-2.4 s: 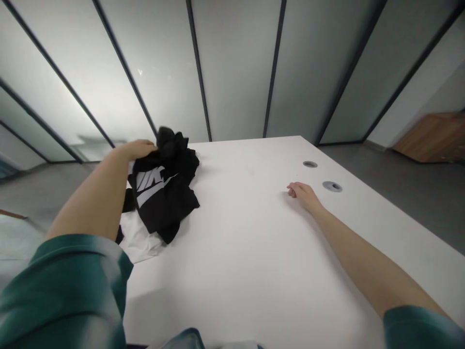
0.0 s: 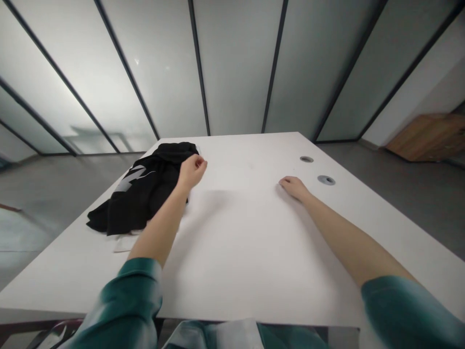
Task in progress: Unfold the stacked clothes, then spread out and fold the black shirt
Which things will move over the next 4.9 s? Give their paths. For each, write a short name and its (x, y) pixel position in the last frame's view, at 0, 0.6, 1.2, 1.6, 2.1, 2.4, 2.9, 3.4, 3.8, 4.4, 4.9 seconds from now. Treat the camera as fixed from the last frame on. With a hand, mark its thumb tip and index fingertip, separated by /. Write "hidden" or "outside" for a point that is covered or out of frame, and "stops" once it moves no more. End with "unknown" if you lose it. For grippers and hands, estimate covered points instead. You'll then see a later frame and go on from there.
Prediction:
left hand: (204, 164)/(203, 166) (228, 193)/(222, 182) (232, 197)/(221, 183) (232, 197)/(221, 183) unknown
right hand: (281, 182)/(278, 186) (264, 190)/(266, 180) (258, 195)/(264, 183) unknown

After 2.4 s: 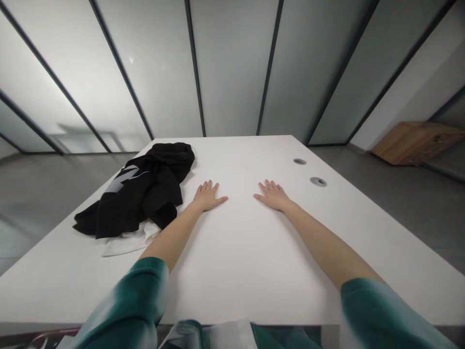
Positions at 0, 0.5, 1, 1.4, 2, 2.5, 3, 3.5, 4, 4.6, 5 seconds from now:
black Nike T-shirt: (137, 193) (137, 193) (137, 193) (137, 193) (137, 193) (137, 193) (135, 181) (149, 183) (196, 188) (225, 182) (234, 189)

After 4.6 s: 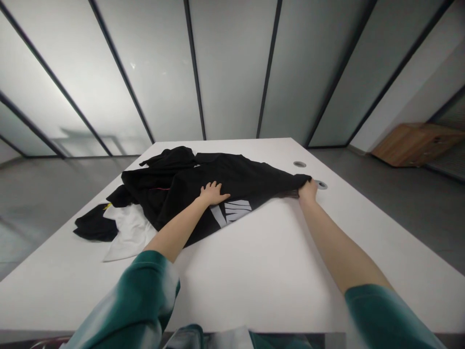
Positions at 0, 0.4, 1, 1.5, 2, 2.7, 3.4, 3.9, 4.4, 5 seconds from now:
black Nike T-shirt: (225, 186) (235, 194) (224, 198) (229, 196) (250, 192) (238, 177) (238, 176) (238, 178) (239, 183) (240, 185)
left hand: (231, 195)/(224, 187) (268, 193)/(261, 174) (218, 178)/(219, 182) (225, 189)/(223, 187) (229, 166)/(225, 168) (224, 196)/(213, 184) (224, 206)/(225, 195) (222, 182)/(224, 182) (205, 176)/(209, 183) (224, 198)/(226, 192)

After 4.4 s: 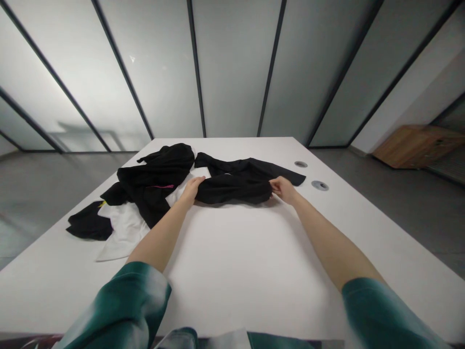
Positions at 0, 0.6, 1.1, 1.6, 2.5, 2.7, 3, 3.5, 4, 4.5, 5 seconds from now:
black Nike T-shirt: (238, 182) (240, 185) (249, 184) (246, 186) (248, 183) (249, 183) (247, 182) (243, 197) (242, 193) (242, 184) (242, 195)
left hand: (204, 175)/(207, 182) (223, 198)/(225, 191) (220, 187)/(212, 180) (224, 194)/(226, 183) (236, 199)/(234, 191) (236, 195)/(235, 188) (215, 178)/(216, 182) (219, 181)/(216, 183) (226, 193)/(218, 183) (225, 185)/(217, 177) (223, 197)/(216, 187)
right hand: (270, 182)/(272, 191) (246, 202)/(247, 198) (277, 203)/(277, 195) (253, 195)/(255, 188) (250, 185)/(244, 186) (251, 182)/(240, 187) (250, 190)/(247, 190) (258, 188)/(259, 182) (252, 195)/(258, 185) (255, 184)/(260, 177) (258, 199)/(264, 189)

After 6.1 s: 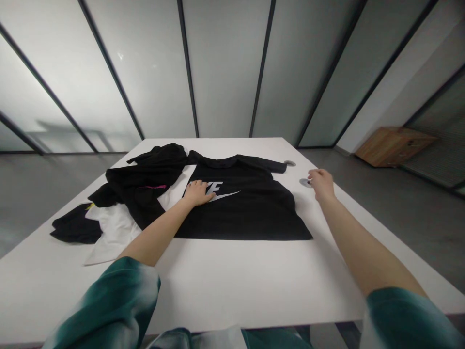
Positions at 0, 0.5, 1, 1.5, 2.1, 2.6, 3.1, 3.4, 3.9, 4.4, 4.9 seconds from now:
black Nike T-shirt: (237, 197) (237, 202) (235, 196) (239, 208) (240, 216) (239, 225) (234, 219) (239, 217) stops
left hand: (215, 192)/(207, 183) (216, 193)/(208, 186) (221, 185)/(213, 177) (221, 186)/(212, 182) (220, 191)/(212, 184) (211, 179)/(210, 173) (205, 157)/(205, 157) (216, 168)/(209, 159) (209, 180)/(205, 174) stops
right hand: (305, 171)/(305, 173) (258, 196)/(266, 195) (251, 187)/(255, 179) (253, 191)/(255, 185) (254, 191)/(258, 187) (258, 167)/(256, 164) (263, 159)/(263, 159) (258, 165)/(261, 159) (275, 179)/(277, 175) (291, 179)/(293, 176) (287, 174)/(290, 172)

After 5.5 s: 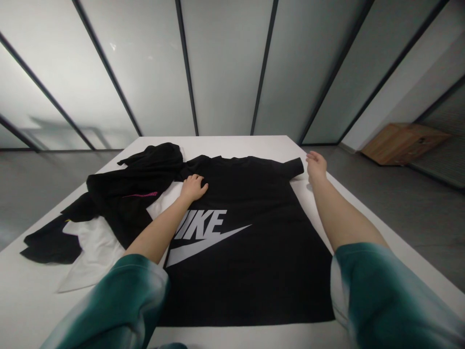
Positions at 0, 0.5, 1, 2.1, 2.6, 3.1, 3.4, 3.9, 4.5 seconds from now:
right hand: (304, 161)/(305, 155) (293, 174)/(299, 175) (301, 166)/(299, 162) (255, 187)/(253, 181) (256, 183)/(255, 182) (249, 189)/(252, 182) (248, 189)/(251, 180) (251, 181)/(257, 174) (253, 181)/(258, 175)

